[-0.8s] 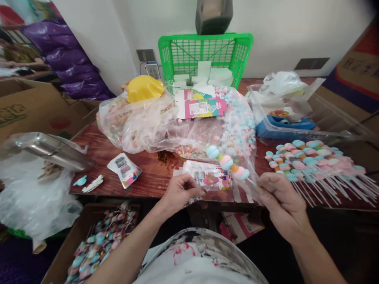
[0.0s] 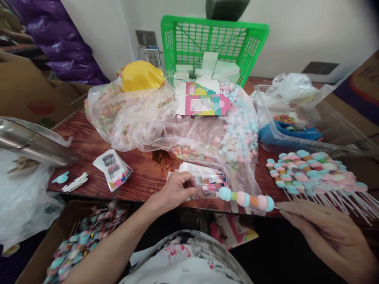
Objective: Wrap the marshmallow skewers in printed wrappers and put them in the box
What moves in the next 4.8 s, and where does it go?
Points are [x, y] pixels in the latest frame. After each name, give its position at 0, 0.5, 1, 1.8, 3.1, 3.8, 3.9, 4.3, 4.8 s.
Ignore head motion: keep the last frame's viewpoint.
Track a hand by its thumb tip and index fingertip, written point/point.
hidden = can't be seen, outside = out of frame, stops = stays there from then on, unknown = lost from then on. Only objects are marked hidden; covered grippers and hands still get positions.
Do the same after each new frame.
pastel marshmallow skewer: [246, 200] [247, 198] [248, 201] [252, 199] [229, 156] [226, 159] [228, 158] [243, 181] [250, 197]
clear printed wrapper: [203, 189] [204, 193] [208, 195] [208, 193] [215, 189] [214, 183] [214, 183] [205, 181] [212, 188]
left hand: [202, 193]/[194, 192] [206, 199]/[198, 197] [211, 202]/[203, 202] [208, 198]/[204, 201] [212, 191]/[210, 198] [213, 190]/[212, 193] [208, 188]/[212, 189] [200, 184]/[206, 185] [205, 189]/[212, 188]
right hand: [289, 215]/[279, 208] [289, 214]/[278, 208] [288, 218]/[275, 212] [294, 216]/[284, 209] [239, 184]/[237, 182] [233, 185]/[230, 184] [235, 185]/[232, 185] [269, 206]/[268, 200] [290, 216]/[282, 210]

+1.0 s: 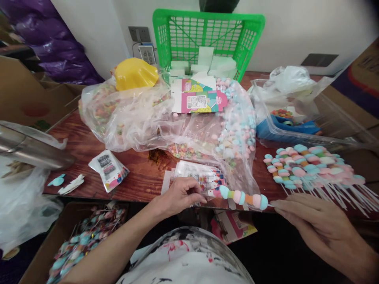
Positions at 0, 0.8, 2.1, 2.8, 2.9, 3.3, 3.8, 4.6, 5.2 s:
pastel marshmallow skewer: [243, 198] [248, 196] [225, 154] [222, 157] [223, 155] [239, 178] [246, 194] [241, 203] [234, 206]
clear printed wrapper: [204, 193] [204, 191] [211, 187] [209, 181] [210, 181] [201, 179] [208, 186] [211, 198] [211, 204]
left hand: [207, 200]/[199, 200] [205, 196]/[200, 199] [207, 189]/[206, 196] [209, 188]/[209, 191] [204, 186]/[208, 187] [196, 182]/[202, 183] [200, 187]/[208, 186] [200, 194]/[209, 195] [218, 223]/[217, 203]
right hand: [283, 214]/[270, 208] [290, 212]/[279, 205] [234, 181]/[232, 179] [228, 182]/[226, 182] [230, 183]/[228, 182] [265, 202]/[264, 196] [286, 211]/[277, 206] [288, 210]/[275, 207] [281, 213]/[266, 208]

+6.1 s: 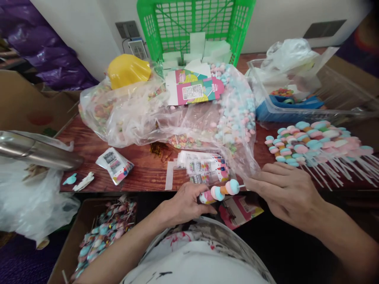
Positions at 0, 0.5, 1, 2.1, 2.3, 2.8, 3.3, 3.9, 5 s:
pastel marshmallow skewer: [217, 192] [202, 206] [192, 197] [214, 188] [213, 190] [211, 190] [213, 198] [211, 193] [207, 194]
clear printed wrapper: [204, 198] [194, 208] [188, 199] [207, 190] [209, 192] [204, 193] [209, 198] [208, 195] [205, 195]
left hand: [218, 215]/[210, 205] [211, 229]/[204, 215] [200, 214]/[197, 200] [224, 203]/[217, 191] [227, 207]/[220, 197] [214, 206]/[211, 195] [230, 223]/[218, 207] [221, 207]/[218, 194] [226, 218]/[213, 206]
right hand: [258, 187]/[243, 186] [240, 201]/[226, 204] [221, 187]/[208, 190] [250, 182]/[241, 188] [240, 186]/[234, 190] [248, 182]/[238, 187] [244, 195]/[237, 199] [230, 189]/[227, 193] [233, 192]/[222, 195]

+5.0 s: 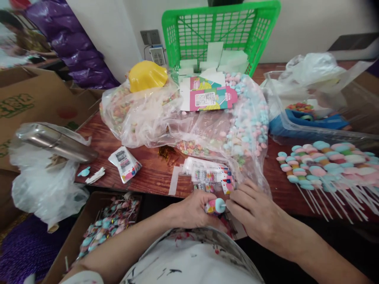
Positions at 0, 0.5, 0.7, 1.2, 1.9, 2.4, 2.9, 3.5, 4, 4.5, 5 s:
pastel marshmallow skewer: [212, 207] [214, 204] [215, 208] [211, 208] [213, 204] [217, 212] [187, 218] [158, 210] [146, 195] [141, 192] [154, 184]
clear printed wrapper: [210, 207] [211, 203] [215, 208] [211, 208] [213, 205] [217, 214] [186, 220] [157, 211] [146, 195] [141, 193] [154, 185]
left hand: [230, 236]/[217, 220] [227, 219]/[217, 211] [228, 222]/[222, 216] [223, 195]/[218, 204] [212, 188]/[214, 200] [220, 189]/[219, 203] [207, 201]/[206, 208] [174, 192]/[172, 203] [156, 183]/[158, 194] [148, 173]/[153, 179] [161, 165]/[165, 170]
right hand: [239, 209]/[227, 210] [245, 216]/[234, 220] [233, 215]/[223, 218] [229, 196]/[228, 207] [220, 188]/[214, 185] [219, 185]/[222, 188] [220, 197]/[202, 194] [177, 188]/[175, 191] [175, 159]/[175, 162] [175, 148]/[174, 152] [170, 159]/[165, 162]

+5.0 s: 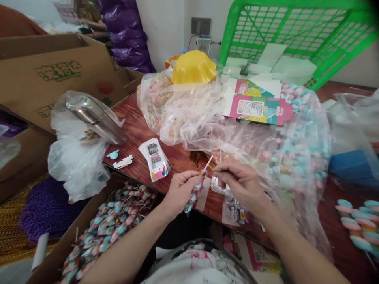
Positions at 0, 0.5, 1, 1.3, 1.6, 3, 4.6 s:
pastel marshmallow skewer: [192, 196] [231, 208] [240, 219] [248, 219] [246, 228] outside [146, 227]
clear printed wrapper: [192, 197] [231, 209] [239, 221] [248, 220] [245, 230] outside [146, 228]
gold twist tie: [211, 168] [246, 195] [253, 201] [261, 204] [257, 209] [284, 282] hidden
left hand: [205, 176]/[204, 181] [244, 188]/[247, 191] [258, 200]/[254, 202] [263, 205]/[257, 204] [260, 212]/[259, 215] outside [150, 232]/[153, 219]
right hand: [217, 173]/[211, 174] [252, 201]/[260, 194] [264, 216]/[257, 220] [277, 221]/[268, 213] [264, 215]/[262, 211] outside [220, 231]/[219, 234]

